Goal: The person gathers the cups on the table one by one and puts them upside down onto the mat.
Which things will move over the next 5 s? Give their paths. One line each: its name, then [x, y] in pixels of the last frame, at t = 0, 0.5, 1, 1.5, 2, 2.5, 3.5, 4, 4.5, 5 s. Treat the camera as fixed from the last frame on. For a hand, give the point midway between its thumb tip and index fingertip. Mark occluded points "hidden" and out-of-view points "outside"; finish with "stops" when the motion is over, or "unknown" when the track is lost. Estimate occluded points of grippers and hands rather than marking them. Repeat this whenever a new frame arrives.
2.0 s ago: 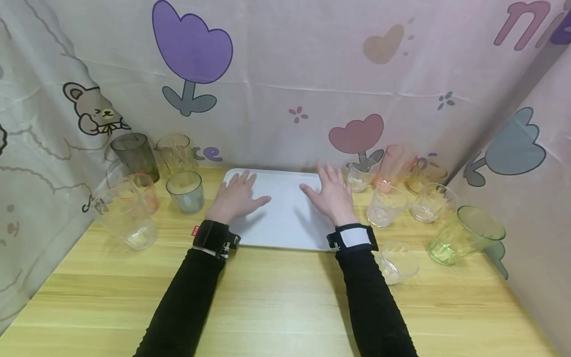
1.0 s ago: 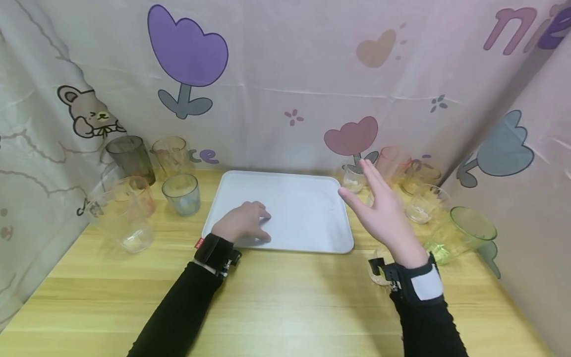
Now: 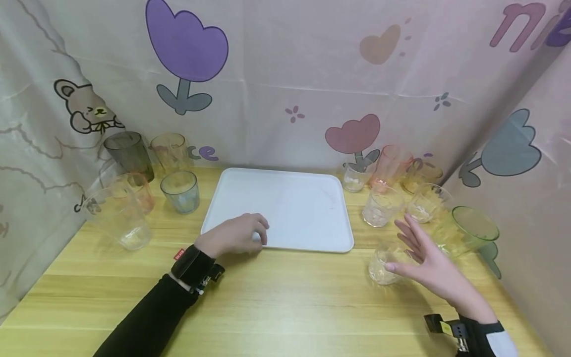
small clear cup: [389, 265] [389, 265] [388, 263] [368, 224] [321, 191] [299, 192] [290, 186] [268, 171] [255, 161] [248, 167]
left hand: [263, 250] [265, 251] [265, 251] [265, 251] [274, 238] [293, 202] [288, 192] [270, 172] [255, 158] [247, 161]
right hand: [405, 238] [405, 258] [392, 262] [370, 222] [327, 189] [304, 192] [313, 191] [345, 204] [352, 219] [355, 223]

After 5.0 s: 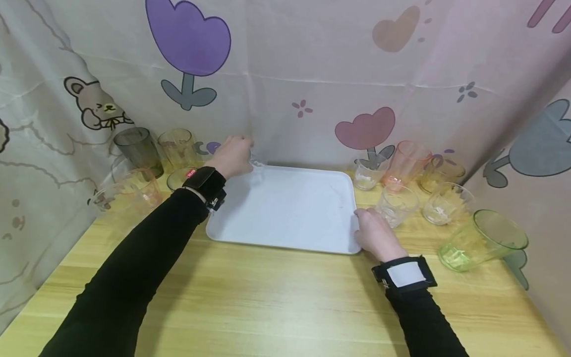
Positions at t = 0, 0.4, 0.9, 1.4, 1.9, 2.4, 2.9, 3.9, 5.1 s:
small clear cup: [252, 164] [250, 169] [246, 171] [244, 171] [246, 171] [243, 169] stops
left hand: [253, 158] [248, 164] [246, 158] [246, 160] [247, 157] [263, 159] [288, 192] [307, 248] [305, 252]
right hand: [365, 224] [365, 226] [364, 227] [364, 227] [364, 225] [361, 211] [389, 182] [412, 197] [407, 197]

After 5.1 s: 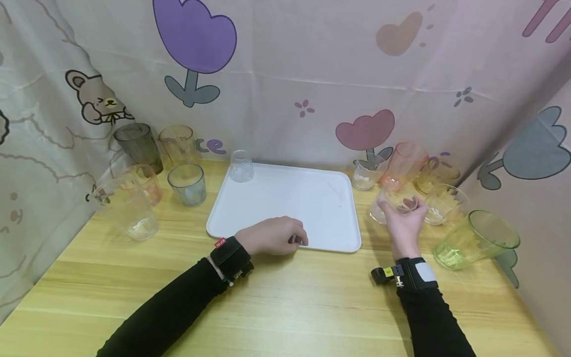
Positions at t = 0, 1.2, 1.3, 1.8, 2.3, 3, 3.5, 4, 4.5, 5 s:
clear faceted cup: [393, 203] [330, 196] [326, 200] [320, 203] [316, 193] [272, 171] [253, 166] [241, 180] stops
left hand: [305, 250] [319, 205] [320, 205] [320, 209] [311, 199] [278, 171] [257, 160] [242, 169] stops
right hand: [405, 198] [352, 198] [349, 199] [339, 203] [343, 195] [361, 212] [364, 223] stops

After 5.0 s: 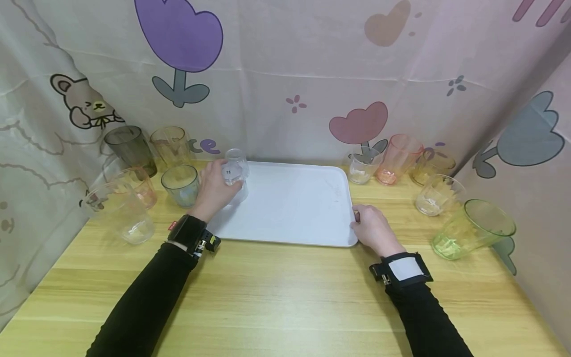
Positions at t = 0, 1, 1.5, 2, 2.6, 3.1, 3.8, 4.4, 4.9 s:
tall green cup: [472, 231] [472, 231] [472, 231] [472, 231] [472, 231] [472, 231] [466, 228] [449, 211] [394, 185]
left hand: [234, 172] [292, 195] [313, 242] [309, 247] [307, 246] [307, 246] [307, 246] [308, 244] [306, 237]
right hand: [360, 217] [360, 217] [360, 217] [375, 190] [477, 191] [509, 226] [484, 227] [470, 212] [419, 181]

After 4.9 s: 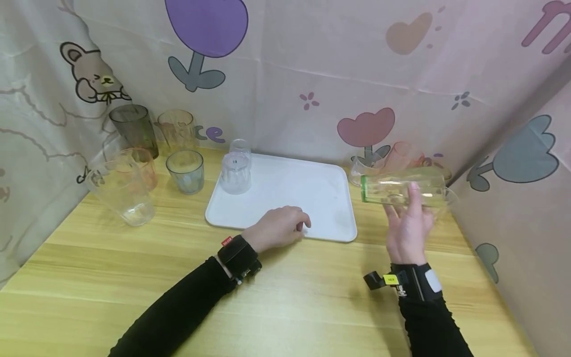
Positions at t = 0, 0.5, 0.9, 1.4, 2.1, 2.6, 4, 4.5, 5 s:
tall green cup: [403, 188] [348, 176] [324, 181] [310, 178] [272, 153] [246, 162] [231, 192] stops
left hand: [309, 233] [303, 188] [310, 185] [301, 180] [263, 143] [245, 143] [235, 173] [235, 174] [258, 156]
right hand: [424, 187] [364, 170] [345, 177] [327, 182] [346, 193] [356, 211] [361, 214] [361, 214] [363, 200]

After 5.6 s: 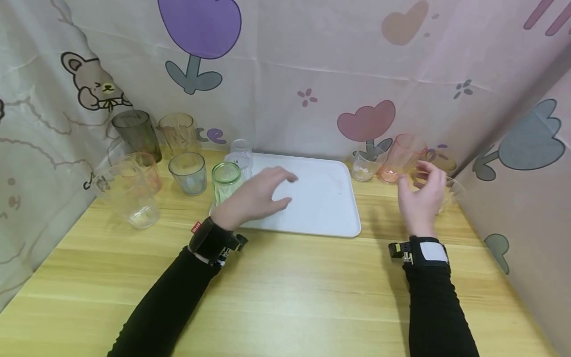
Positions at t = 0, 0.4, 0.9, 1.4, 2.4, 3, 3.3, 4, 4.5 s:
wide clear cup: [451, 194] [451, 194] [451, 194] [440, 195] [436, 177] [394, 168] [365, 169] [318, 185] [312, 187]
left hand: [297, 191] [298, 225] [297, 234] [297, 235] [295, 235] [305, 217] [310, 206] [311, 191] [309, 191]
right hand: [419, 169] [458, 173] [463, 188] [454, 193] [452, 175] [409, 162] [378, 162] [333, 183] [325, 188]

